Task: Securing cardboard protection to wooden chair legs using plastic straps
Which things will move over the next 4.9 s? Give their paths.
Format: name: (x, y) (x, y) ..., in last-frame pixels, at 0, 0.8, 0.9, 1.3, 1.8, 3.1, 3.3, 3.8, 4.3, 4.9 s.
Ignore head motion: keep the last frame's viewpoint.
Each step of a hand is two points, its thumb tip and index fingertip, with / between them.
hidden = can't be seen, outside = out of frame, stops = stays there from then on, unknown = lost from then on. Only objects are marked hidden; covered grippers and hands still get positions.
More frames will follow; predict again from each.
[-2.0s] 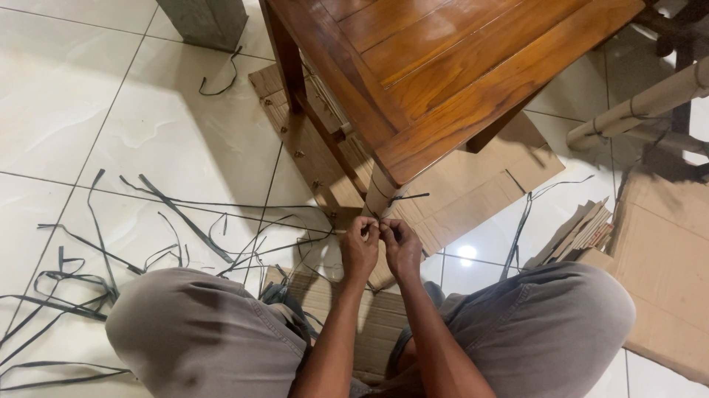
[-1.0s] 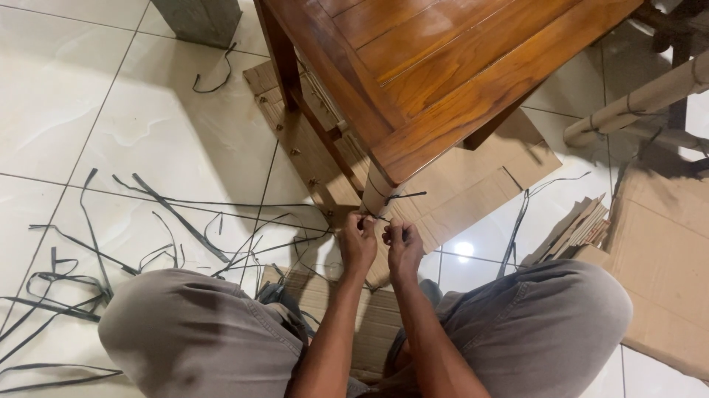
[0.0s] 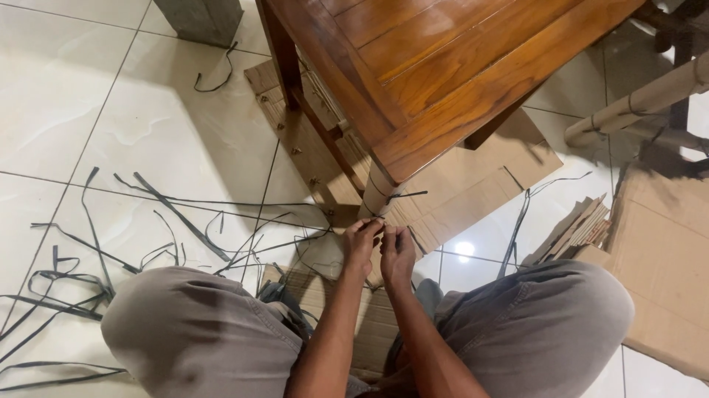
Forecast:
black strap offcut: hidden hidden hidden hidden hidden hidden hidden (241, 265) (240, 232) (264, 259)
small cutter blade: hidden hidden hidden hidden hidden (307, 279) (301, 277) (298, 280) (295, 277) (288, 266)
left hand: (384, 221)/(382, 223) (385, 230)/(381, 228) (384, 235)/(380, 232) (380, 241)/(375, 240) (374, 246)/(372, 248) (288, 248)/(283, 242) (256, 249)/(254, 245) (250, 279)/(255, 276) (231, 239)/(229, 232) (276, 259)/(272, 255)
right hand: (391, 225)/(388, 239) (403, 233)/(399, 246) (402, 236)/(398, 249) (393, 240)/(391, 249) (379, 235)/(374, 228) (309, 290)/(310, 283) (304, 294)/(303, 287) (302, 294)/(301, 288) (300, 280)/(299, 277) (289, 267)/(290, 272)

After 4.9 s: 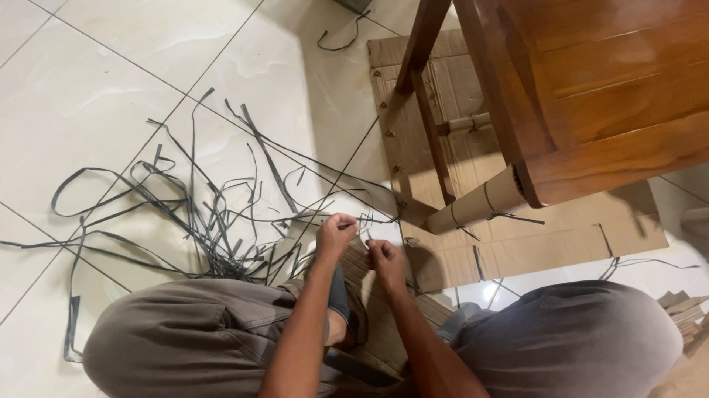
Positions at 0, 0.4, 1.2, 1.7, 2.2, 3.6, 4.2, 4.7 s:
tangled bunch of black straps: (219, 230) (219, 230) (209, 240) (207, 235) (234, 211) (255, 215) stops
black strap offcut: (348, 224) (319, 230) hidden hidden hidden hidden hidden hidden
small cutter blade: (368, 240) (356, 244) (319, 239) (318, 240) (321, 244) (332, 241) stops
left hand: (359, 228)/(356, 223) (319, 235)/(317, 230) (227, 252)/(199, 265) (204, 245)/(203, 250) (256, 213)/(264, 216) (298, 232)/(303, 225) (290, 229)/(289, 226) (283, 228)/(281, 219)
right hand: (369, 241)/(367, 246) (358, 243)/(356, 251) (325, 247)/(328, 239) (323, 248)/(324, 244) (324, 249)/(325, 247) (334, 251)/(333, 249) stops

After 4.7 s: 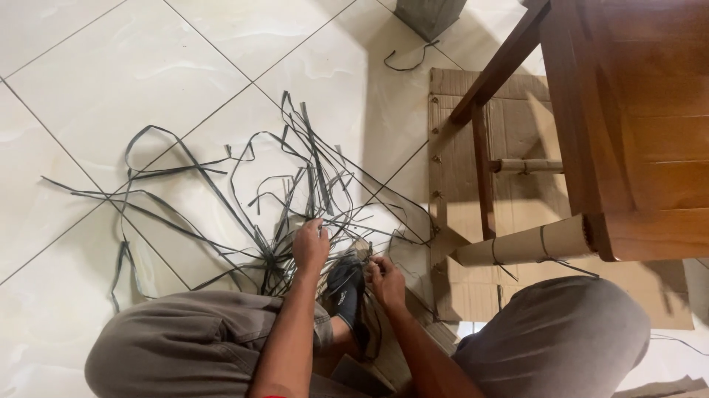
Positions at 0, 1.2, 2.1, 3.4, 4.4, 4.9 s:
thin black plastic strap: (330, 223) (376, 243) (495, 275) (499, 273) (494, 275) (488, 283)
small cutter blade: (370, 252) (390, 242) (526, 301) hidden hidden hidden
left hand: (324, 231)/(322, 221) (377, 277)/(381, 274) (493, 257)/(483, 248) (504, 241)/(489, 242) (472, 262)/(464, 259) (481, 277)/(477, 273)
right hand: (371, 266)/(369, 263) (396, 243)/(389, 243) (515, 300)/(521, 299) (516, 266)/(513, 268) (522, 279)/(516, 282) (501, 293)/(497, 294)

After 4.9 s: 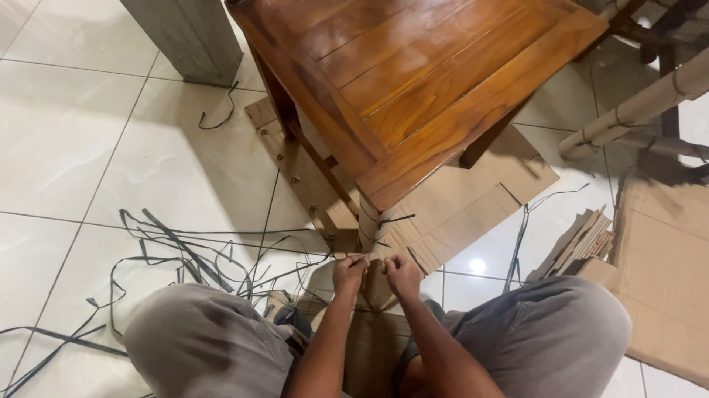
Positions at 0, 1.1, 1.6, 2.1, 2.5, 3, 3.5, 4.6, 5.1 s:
right hand: (387, 261)/(387, 264) (372, 262)/(373, 259) (372, 261)/(373, 261) (366, 267)/(364, 261) (371, 268)/(368, 264) (371, 263)/(371, 260) (373, 260)/(373, 260) (378, 264)/(377, 263) (393, 251)/(392, 257)

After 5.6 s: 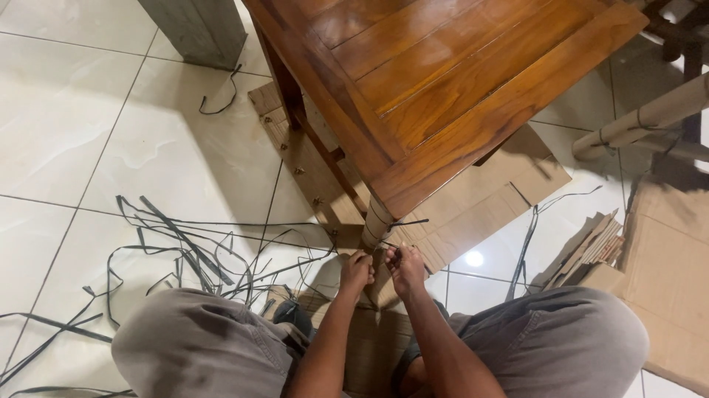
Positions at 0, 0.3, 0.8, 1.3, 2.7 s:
left hand: (372, 258)/(372, 257) (371, 254)/(369, 255) (366, 252)/(363, 259) (364, 245)/(359, 255) (368, 258)/(371, 256)
right hand: (403, 242)/(404, 248) (393, 247)/(394, 253) (401, 242)/(402, 246) (403, 239)/(402, 244) (376, 259)/(374, 259)

